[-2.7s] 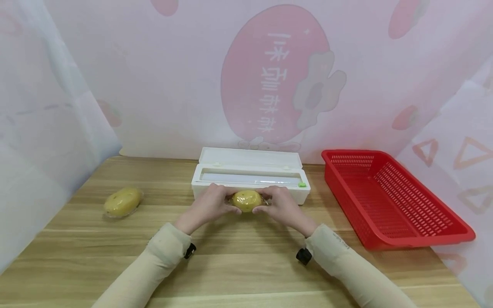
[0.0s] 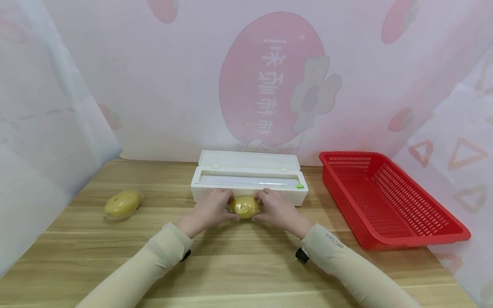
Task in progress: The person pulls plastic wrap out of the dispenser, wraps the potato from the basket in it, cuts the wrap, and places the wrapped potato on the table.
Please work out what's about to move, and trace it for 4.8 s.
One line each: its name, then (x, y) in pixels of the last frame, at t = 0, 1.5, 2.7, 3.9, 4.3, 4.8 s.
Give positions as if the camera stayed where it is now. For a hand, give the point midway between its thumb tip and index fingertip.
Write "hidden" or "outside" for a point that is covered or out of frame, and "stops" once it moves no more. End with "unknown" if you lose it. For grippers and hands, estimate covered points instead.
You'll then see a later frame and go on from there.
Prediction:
yellow potato: (245, 207) (248, 208) (258, 209) (266, 210) stops
clear plastic wrap sheet: (245, 203) (256, 206) (271, 207) (292, 207) stops
left hand: (227, 210) (230, 210) (235, 208) (290, 182) (292, 184) (293, 185)
right hand: (245, 209) (285, 184) stops

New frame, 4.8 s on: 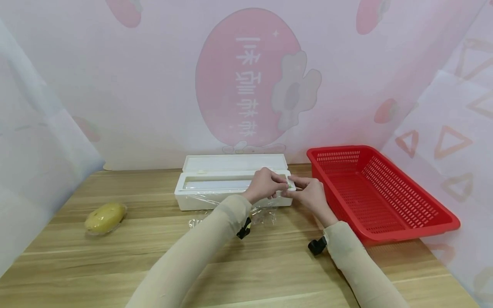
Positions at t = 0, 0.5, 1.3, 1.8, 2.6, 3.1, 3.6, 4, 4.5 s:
clear plastic wrap sheet: (256, 214) (256, 214) (256, 214) (256, 214) (256, 214) (256, 214) (256, 214) (217, 212) (217, 211)
green slide cutter: hidden hidden (282, 186) (271, 187) hidden hidden (181, 190) hidden hidden
left hand: (279, 186) (278, 185) (271, 186) (253, 188) (252, 188) (186, 190) (175, 187) (182, 192) (185, 193)

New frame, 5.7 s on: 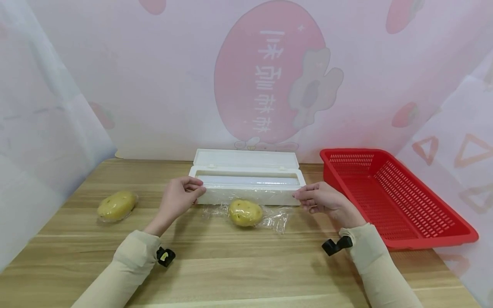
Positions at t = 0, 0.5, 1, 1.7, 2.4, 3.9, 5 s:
left hand: (197, 187) (195, 186) (193, 193) (196, 209) (199, 228) (200, 228) (200, 220)
right hand: (284, 196) (283, 194) (281, 202) (281, 207) (277, 215) (279, 220) (280, 221)

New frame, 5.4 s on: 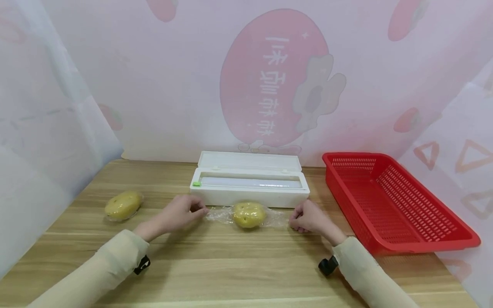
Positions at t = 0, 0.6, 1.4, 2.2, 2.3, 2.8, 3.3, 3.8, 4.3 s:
clear plastic wrap sheet: (250, 216) (259, 216) (257, 217) (260, 228) (259, 229) (256, 234) (254, 236) stops
left hand: (199, 211) (238, 208) (238, 212) (237, 211) (237, 212) (241, 213) stops
right hand: (282, 223) (267, 204) (252, 200) (245, 207) (244, 208) (242, 209) stops

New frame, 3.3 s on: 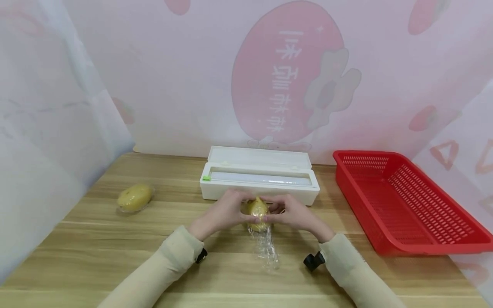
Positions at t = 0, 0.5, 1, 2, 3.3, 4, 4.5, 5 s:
yellow potato: (258, 214) (258, 214) (258, 215) (259, 215) (257, 213) (258, 222) (257, 226) (255, 226)
clear plastic wrap sheet: (263, 233) (262, 233) (260, 234) (261, 234) (258, 225) stops
left hand: (251, 211) (252, 212) (251, 213) (243, 239) (241, 238) (247, 221) (247, 220) (246, 214)
right hand: (252, 207) (252, 208) (252, 209) (263, 240) (256, 231) (256, 222) (248, 222) (248, 216)

